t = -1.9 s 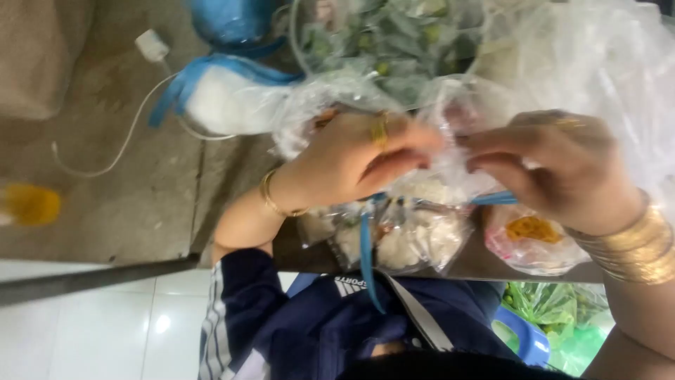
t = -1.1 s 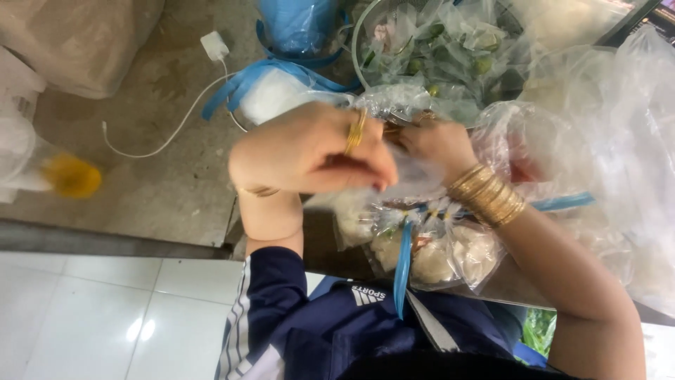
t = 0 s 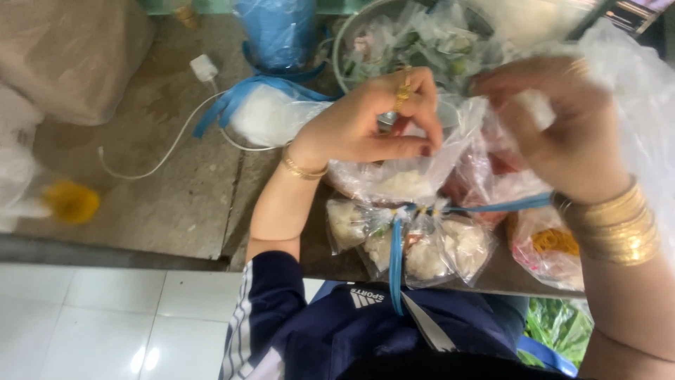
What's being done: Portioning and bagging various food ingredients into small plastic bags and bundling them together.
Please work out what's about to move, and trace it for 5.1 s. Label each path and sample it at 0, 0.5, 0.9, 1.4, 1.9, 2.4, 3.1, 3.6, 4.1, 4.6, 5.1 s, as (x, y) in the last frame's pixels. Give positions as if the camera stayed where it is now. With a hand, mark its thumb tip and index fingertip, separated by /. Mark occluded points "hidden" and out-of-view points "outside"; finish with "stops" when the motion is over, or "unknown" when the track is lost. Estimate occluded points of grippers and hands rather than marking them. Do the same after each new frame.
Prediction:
small clear bag of white food: (413, 169) (459, 215) (456, 203) (449, 203) (437, 204) (435, 204) (435, 190) (436, 188) (437, 191) (440, 191) (446, 201)
small orange-red sauce sachet: hidden hidden hidden (555, 121) (453, 195) (439, 189) (443, 181) (446, 190) hidden hidden hidden
small packet with green lime: hidden hidden hidden hidden hidden hidden (518, 59) (502, 166) (448, 182) (453, 179) (447, 186)
left hand: (433, 152)/(434, 147) (474, 199)/(478, 194) (467, 187)/(469, 184) (466, 181)/(467, 179) (443, 176)/(427, 166) (441, 173)/(431, 167) (443, 146)/(454, 153) (458, 143)/(456, 149) (465, 161)/(476, 154) (468, 172)/(492, 147) (468, 169)/(473, 172)
right hand: (500, 91)/(480, 92) (489, 158)/(478, 158) (485, 158)/(480, 154) (584, 127)/(576, 129) (466, 194)/(477, 192) (526, 88)/(525, 63) (528, 32)/(531, 30) (536, 128)/(558, 122) (485, 152)/(518, 122) (483, 163)/(486, 155) (575, 212)/(560, 210)

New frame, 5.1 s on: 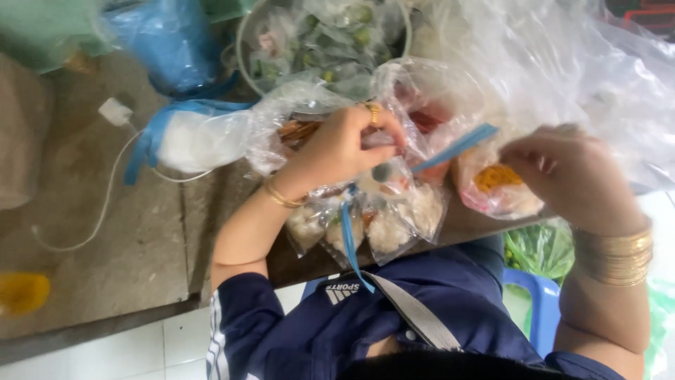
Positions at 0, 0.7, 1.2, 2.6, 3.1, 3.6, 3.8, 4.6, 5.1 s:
small clear bag of white food: (385, 188) (409, 205) (406, 207) (438, 206) (401, 184) (408, 194) (417, 195) (331, 196) (313, 209)
small packet with green lime: (381, 172) (394, 185) (395, 183) hidden hidden hidden (397, 160) hidden hidden
yellow rubber band: hidden hidden hidden (390, 188) (401, 142) hidden hidden hidden hidden
left hand: (397, 149)/(401, 150) (407, 162)/(411, 157) (414, 162)/(415, 155) (420, 141)/(421, 144) (397, 137)/(401, 130) (403, 150)/(410, 138) (400, 140)/(402, 135) (416, 144)/(415, 140) (404, 160)/(401, 157)
right hand: (515, 156)/(501, 158) (488, 177)/(483, 177) (492, 177)/(488, 178) (363, 252)/(365, 243) (427, 170)/(417, 174) (407, 175)/(396, 152) (420, 158)/(448, 159) (442, 147)/(431, 123) (430, 142)/(429, 158)

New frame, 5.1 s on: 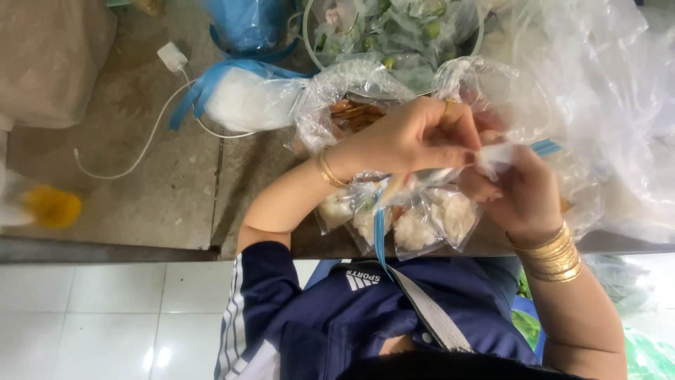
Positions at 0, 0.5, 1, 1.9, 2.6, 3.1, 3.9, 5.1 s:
small clear bag of white food: (406, 185) (425, 181) (465, 178) (346, 224) (335, 218) stops
small clear bag of white food: hidden hidden hidden hidden hidden hidden outside (423, 209)
large translucent plastic bag: (596, 111) (596, 111) (596, 111) (596, 111) (618, 103) outside stops
left hand: (470, 162)/(467, 158) (471, 146)/(470, 141) (460, 164)/(466, 160) (355, 205)/(356, 201) (351, 173)/(358, 137) (380, 192)/(406, 145) (364, 187)/(389, 141) (413, 215)/(431, 186)
right hand: (494, 151)/(488, 167) (463, 183)/(459, 166) (491, 160)/(470, 157) (373, 204)/(365, 200) (615, 89)/(656, 53) (641, 109)/(630, 104) outside (464, 200)/(461, 196)

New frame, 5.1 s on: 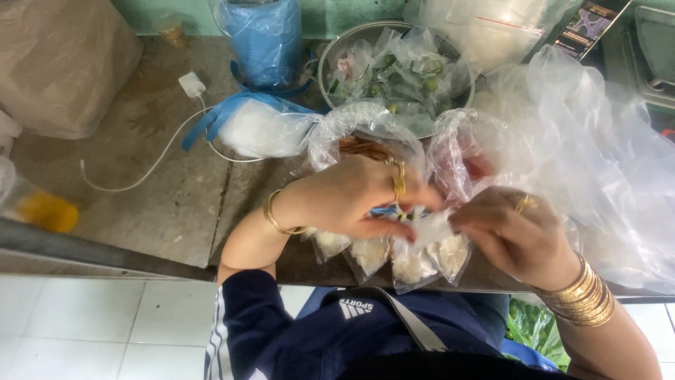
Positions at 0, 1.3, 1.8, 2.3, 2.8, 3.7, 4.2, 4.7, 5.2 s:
small clear bag of white food: (427, 232) (388, 277) (401, 262) (393, 241) (390, 223) (398, 229) (398, 230) (391, 228) (380, 233)
small brown seasoning sachet: hidden hidden hidden (380, 139) (440, 170) (398, 239) (398, 240) (393, 237) (382, 239)
small orange-red sauce sachet: hidden hidden hidden hidden hidden hidden hidden (486, 164) (430, 198)
left hand: (419, 235)/(436, 211) (364, 265)/(354, 264) (421, 242)/(393, 239) (394, 224)/(386, 223) (399, 215)/(401, 209) (407, 221)/(403, 223) (408, 222)/(405, 220) (408, 215)/(404, 215) (401, 223)/(394, 221)
right hand: (463, 226)/(460, 223) (412, 336)/(406, 317) (374, 173)/(374, 177) (397, 148)/(394, 136) (460, 189)/(455, 172) (447, 179)/(451, 177) (449, 181)/(450, 177) (500, 164)/(492, 157) (407, 221)/(403, 210)

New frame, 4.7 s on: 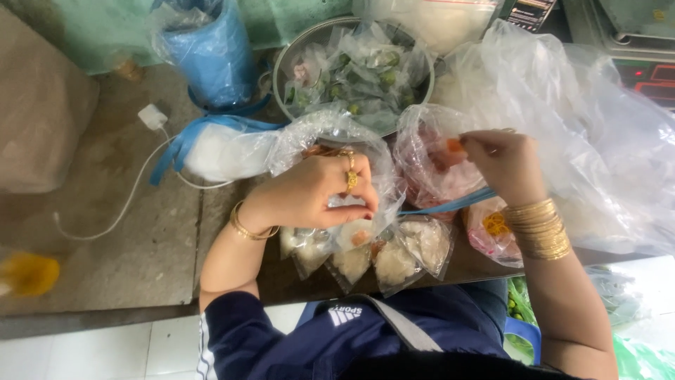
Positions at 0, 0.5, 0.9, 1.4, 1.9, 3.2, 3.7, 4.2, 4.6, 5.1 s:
small clear bag of white food: (356, 230) (348, 236) (349, 221) (351, 217) (351, 196) (380, 218) (378, 213) (396, 225) (395, 232) (396, 283)
small orange-red sauce sachet: (455, 146) (400, 190) (347, 233) (346, 233) (346, 213) hidden hidden hidden hidden hidden
small packet with green lime: hidden hidden hidden (371, 41) (429, 138) hidden (388, 211) (400, 231) (395, 233) (343, 286)
yellow rubber band: hidden hidden hidden hidden hidden hidden hidden hidden (419, 199) (407, 188)
left hand: (371, 214)/(367, 214) (365, 224)/(359, 222) (346, 196)/(334, 188) (355, 186)/(352, 190) (362, 145)/(357, 155) (415, 201)/(420, 193) (405, 191)/(409, 190) (417, 206)/(427, 202) (413, 204)/(418, 195) (343, 266)/(349, 263)
right hand: (468, 143)/(459, 137) (374, 219)/(370, 209) (380, 194)/(384, 186) (390, 56)/(373, 34) (452, 96)/(451, 106) (408, 198)/(403, 192) (494, 213)/(491, 221) (473, 205)/(466, 198) (428, 200)/(425, 192) (355, 240)/(341, 221)

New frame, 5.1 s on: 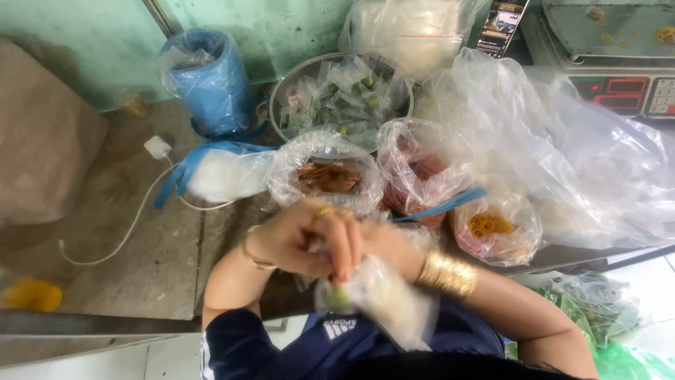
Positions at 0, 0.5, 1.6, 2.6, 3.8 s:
small clear bag of white food: (388, 296) (356, 203) (330, 187) (334, 212) (286, 243)
blue strip with bundled food bags: (406, 234) (406, 234) (406, 234) (406, 234) (346, 271)
yellow rubber band: (393, 208) (380, 198) hidden hidden hidden
left hand: (336, 279)/(342, 277) (370, 177)/(374, 172) (357, 174)/(359, 136) (348, 170)/(342, 166) (300, 212)/(298, 201)
right hand: (349, 259)/(335, 241) (394, 197)/(371, 189) (368, 164)/(369, 171) (352, 207)/(350, 196) (320, 233)/(309, 230)

